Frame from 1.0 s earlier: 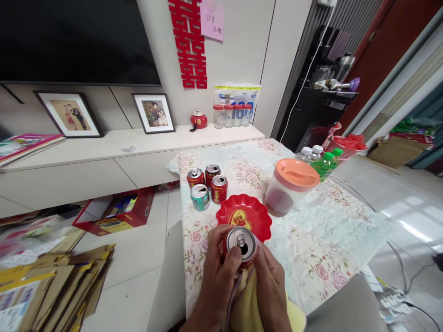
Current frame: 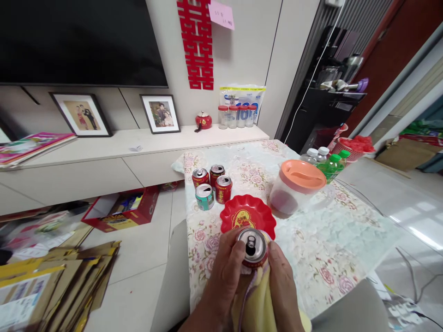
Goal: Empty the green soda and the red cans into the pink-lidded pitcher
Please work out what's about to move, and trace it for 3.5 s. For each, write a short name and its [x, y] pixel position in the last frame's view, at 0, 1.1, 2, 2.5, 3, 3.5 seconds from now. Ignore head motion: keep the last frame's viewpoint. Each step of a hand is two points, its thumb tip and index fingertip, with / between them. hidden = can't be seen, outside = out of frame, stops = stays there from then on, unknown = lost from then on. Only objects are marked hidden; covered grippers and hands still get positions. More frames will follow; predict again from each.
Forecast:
red drink can: [251, 250] [257, 265] [250, 254] [259, 271] [256, 272] [263, 300]
yellow cloth: [255, 302] [265, 304] [255, 306] [268, 307] [265, 311] [290, 306]
left hand: [243, 239]/[248, 235] [252, 256]/[244, 232] [243, 242]/[247, 240] [253, 265]/[249, 235] [250, 267]/[242, 232] [261, 303]/[254, 238]
right hand: [267, 237]/[252, 238] [265, 234]/[254, 248] [267, 241]/[250, 244] [272, 245]/[254, 245] [264, 242]/[256, 260] [267, 254]/[249, 266]

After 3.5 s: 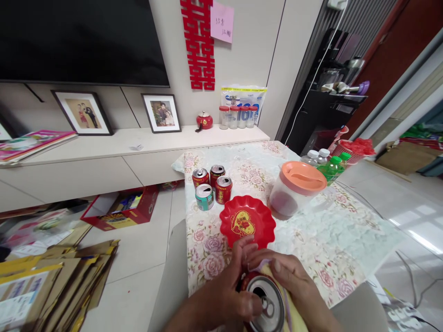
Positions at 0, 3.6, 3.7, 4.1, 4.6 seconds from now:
red drink can: [262, 302] [236, 252] [237, 253] [233, 250] [241, 249]
yellow cloth: [289, 309] [260, 309] [259, 309] [256, 311] [260, 301]
left hand: [260, 305]/[253, 240] [263, 261]/[236, 231] [263, 262]/[234, 231] [257, 261]/[233, 239] [263, 264]/[242, 238]
right hand: [267, 256]/[249, 268] [259, 262]/[248, 258] [259, 262]/[247, 258] [257, 266]/[244, 257] [257, 260]/[255, 257]

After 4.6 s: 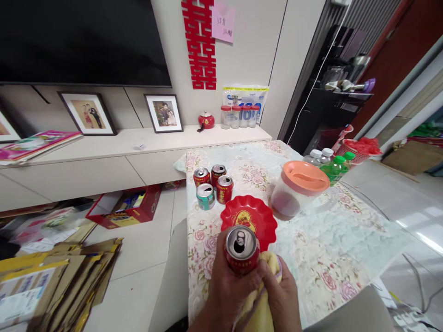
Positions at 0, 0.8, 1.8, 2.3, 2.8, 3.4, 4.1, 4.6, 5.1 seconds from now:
red drink can: [242, 250] [251, 259] [253, 253] [258, 267] [245, 252] [257, 262] [259, 278] [254, 286] [233, 259]
yellow cloth: [260, 302] [267, 303] [262, 312] [272, 314] [255, 316] [267, 318] [277, 313] hidden hidden
left hand: [263, 265]/[242, 238] [272, 285]/[248, 237] [266, 278]/[247, 228] [282, 304]/[257, 242] [263, 270]/[239, 232] [268, 281]/[248, 235] [282, 310]/[258, 250] [281, 315]/[244, 251] [248, 276]/[228, 233]
right hand: [258, 260]/[256, 258] [269, 236]/[252, 235] [274, 252]/[264, 242] [281, 246]/[264, 241] [266, 258]/[258, 242] [274, 245]/[258, 246] [274, 243]/[259, 242] unknown

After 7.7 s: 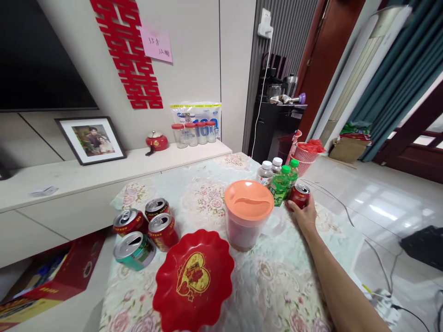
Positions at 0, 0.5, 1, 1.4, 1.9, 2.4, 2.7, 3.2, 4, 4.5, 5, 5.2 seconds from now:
dark red drink can: [158, 209] [158, 209] [158, 209] [158, 209] [159, 204] [173, 230] [187, 271] [192, 269] [194, 267] [194, 268] [196, 267] [197, 266]
pink-lidded pitcher: [247, 216] [247, 216] [247, 216] [247, 216] [247, 216] [247, 216] [247, 216] [247, 216] [249, 218] [254, 264] [242, 275] [237, 279]

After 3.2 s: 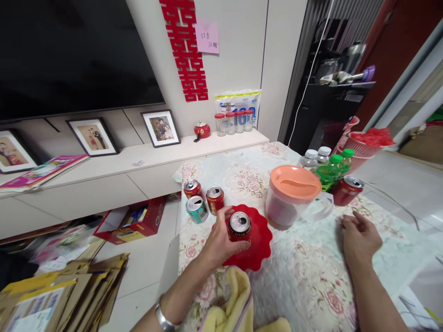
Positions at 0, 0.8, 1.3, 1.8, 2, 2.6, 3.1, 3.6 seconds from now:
pink-lidded pitcher: [291, 197] [291, 199] [299, 228] [285, 236] [281, 236] [269, 236] [263, 236] [259, 236]
right hand: [348, 212]/[351, 212] [329, 198]/[327, 212] [341, 216]/[363, 241] [317, 219]/[335, 230] [310, 218]/[332, 231] [297, 216]/[333, 233] [289, 216]/[321, 226] [284, 214]/[321, 225]

